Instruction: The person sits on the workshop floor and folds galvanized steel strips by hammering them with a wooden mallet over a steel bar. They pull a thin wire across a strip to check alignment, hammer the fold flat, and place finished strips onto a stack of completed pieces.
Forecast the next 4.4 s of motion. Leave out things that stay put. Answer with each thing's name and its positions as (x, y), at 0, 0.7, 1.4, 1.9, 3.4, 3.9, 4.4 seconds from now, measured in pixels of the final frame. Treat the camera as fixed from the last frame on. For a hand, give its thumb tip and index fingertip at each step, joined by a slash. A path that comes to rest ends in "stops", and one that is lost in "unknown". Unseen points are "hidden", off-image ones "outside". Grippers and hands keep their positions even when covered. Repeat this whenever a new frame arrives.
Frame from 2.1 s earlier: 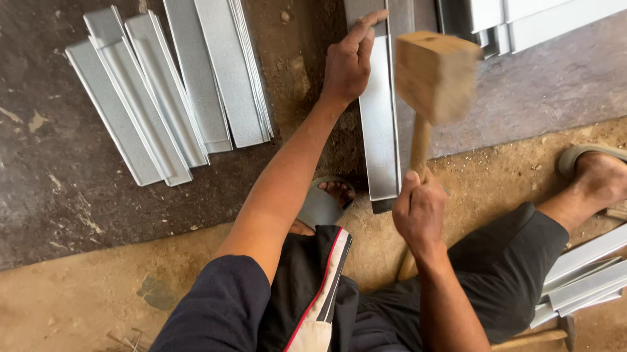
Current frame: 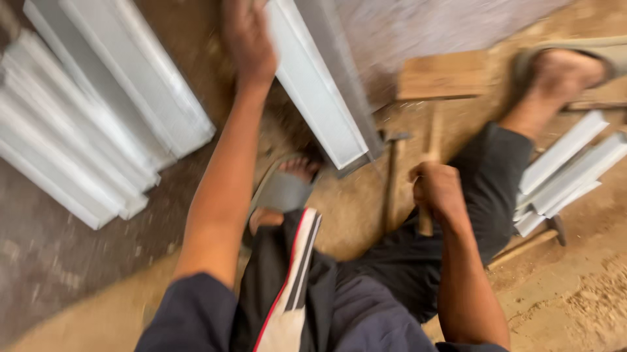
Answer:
wooden mallet: (441, 90) (433, 87) (433, 87) (433, 87) (396, 138) (405, 159) (409, 126)
galvanized steel strip: hidden (342, 129) (355, 163) (358, 95) hidden (356, 94) (357, 94)
thin metal wire: (377, 171) (201, 124) (248, 61) (351, 81) hidden (351, 90) (354, 90)
right hand: (418, 168)/(418, 176) (386, 115)/(403, 118) (385, 202)/(394, 199) (365, 129)/(356, 126) (413, 211)/(410, 223) (411, 227)/(407, 239) (405, 196)/(406, 213)

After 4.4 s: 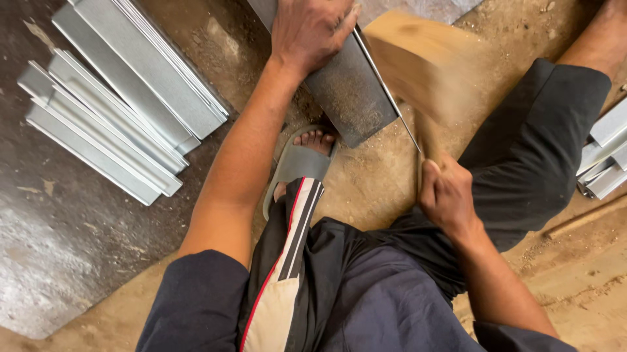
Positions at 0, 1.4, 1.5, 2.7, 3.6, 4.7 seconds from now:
wooden mallet: (423, 78) (399, 4) outside outside outside outside
galvanized steel strip: (364, 51) (358, 28) (357, 25) (352, 16) (345, 6) (360, 28)
thin metal wire: (362, 47) outside outside outside outside outside
right hand: (428, 160)/(432, 179) (422, 109)/(423, 126) (447, 99)/(446, 125) (400, 73)/(405, 102) (398, 47)/(407, 80) (423, 105)/(427, 130)

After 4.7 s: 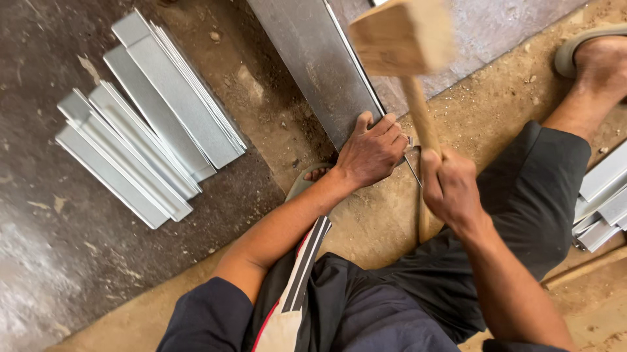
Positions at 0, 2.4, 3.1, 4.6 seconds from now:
wooden mallet: (404, 51) (434, 145) (513, 57) (397, 45)
galvanized steel strip: (370, 88) hidden (380, 103) hidden
thin metal wire: (350, 49) hidden outside hidden
right hand: (424, 156)/(428, 178) (448, 220)/(449, 238) (423, 152)/(426, 150) (403, 150)/(406, 174)

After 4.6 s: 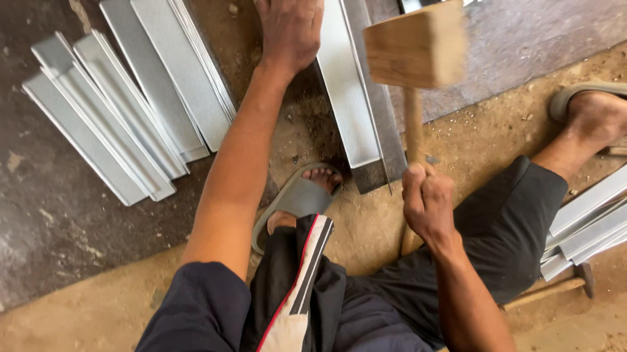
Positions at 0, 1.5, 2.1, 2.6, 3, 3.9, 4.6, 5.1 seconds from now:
wooden mallet: (413, 61) (472, 110) stops
galvanized steel strip: hidden (356, 99) (378, 141) (607, 264) outside hidden hidden hidden
thin metal wire: hidden (352, 61) (328, 52) (275, 113) (263, 150) (364, 42) (361, 65) (348, 68)
galvanized steel strip: (130, 105) (130, 105) (130, 105) (130, 105) (130, 105) (130, 105) (140, 66) (327, 67)
right hand: (411, 166)/(409, 189) (440, 175)/(459, 175) (397, 201)/(426, 204) (546, 288)/(569, 307) (592, 256)/outside (399, 213)/(397, 232) (398, 214)/(394, 230) (383, 217)/(381, 237)

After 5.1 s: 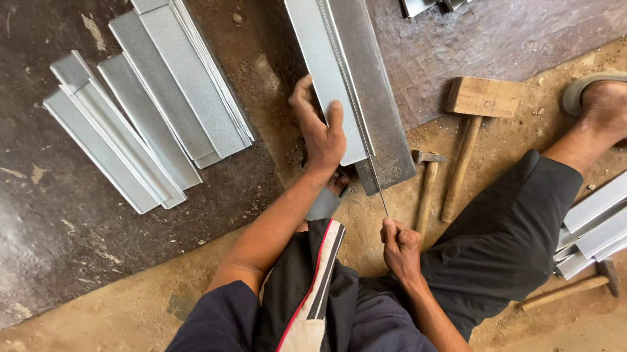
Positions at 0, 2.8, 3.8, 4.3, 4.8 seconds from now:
wooden mallet: (482, 106) (403, 160) (421, 160) (416, 121) (421, 157)
thin metal wire: (348, 73) hidden (373, 120) (368, 106) (376, 117)
galvanized steel strip: (326, 73) (335, 104) (338, 87) (346, 87) (352, 104)
left hand: (338, 100)/(309, 75) (352, 54)/(330, 38) (361, 67)/(338, 40) (362, 61)/(342, 35) (364, 63)/(343, 50)
right hand: (388, 217)/(387, 237) (418, 237)/(416, 252) (429, 230)/(423, 239) (416, 193)/(415, 212) (424, 227)/(420, 242)

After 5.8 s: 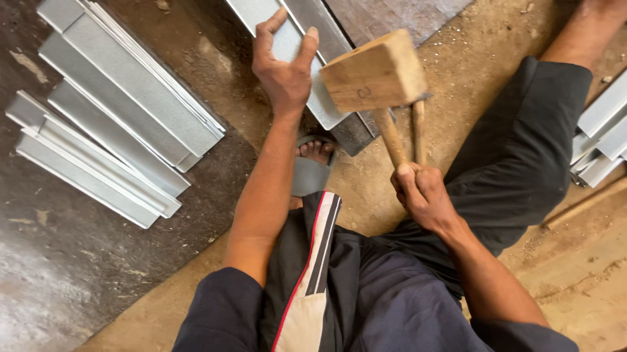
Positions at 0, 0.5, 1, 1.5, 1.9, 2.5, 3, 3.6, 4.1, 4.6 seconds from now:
wooden mallet: (375, 83) (362, 106) (358, 75) (366, 82) (370, 80) (366, 80) (365, 81) (366, 82) (369, 83) (371, 66)
thin metal wire: (297, 24) (300, 29) (327, 75) (350, 115) (345, 113) (341, 103) (352, 110) (344, 106) (345, 105) hidden
galvanized steel strip: (289, 44) (293, 49) (290, 65) (327, 106) (321, 98) (316, 88) (328, 96) (318, 91) (318, 91) (298, 54)
left hand: (311, 34)/(286, 13) (311, 33)/(288, 18) (303, 41)/(295, 36) (334, 88)/(336, 90) (338, 79)/(330, 77) (322, 80)/(302, 46) (335, 92)/(321, 60) (325, 82)/(304, 46) (321, 83)/(308, 52) outside
right hand: (403, 167)/(402, 194) (396, 175)/(399, 183) (392, 184)/(388, 170) (386, 167)/(385, 183) (388, 168)/(387, 187) (386, 166)/(387, 187) (386, 168)/(386, 187) (387, 168)/(386, 187) (388, 167)/(388, 190) (398, 157)/(396, 171)

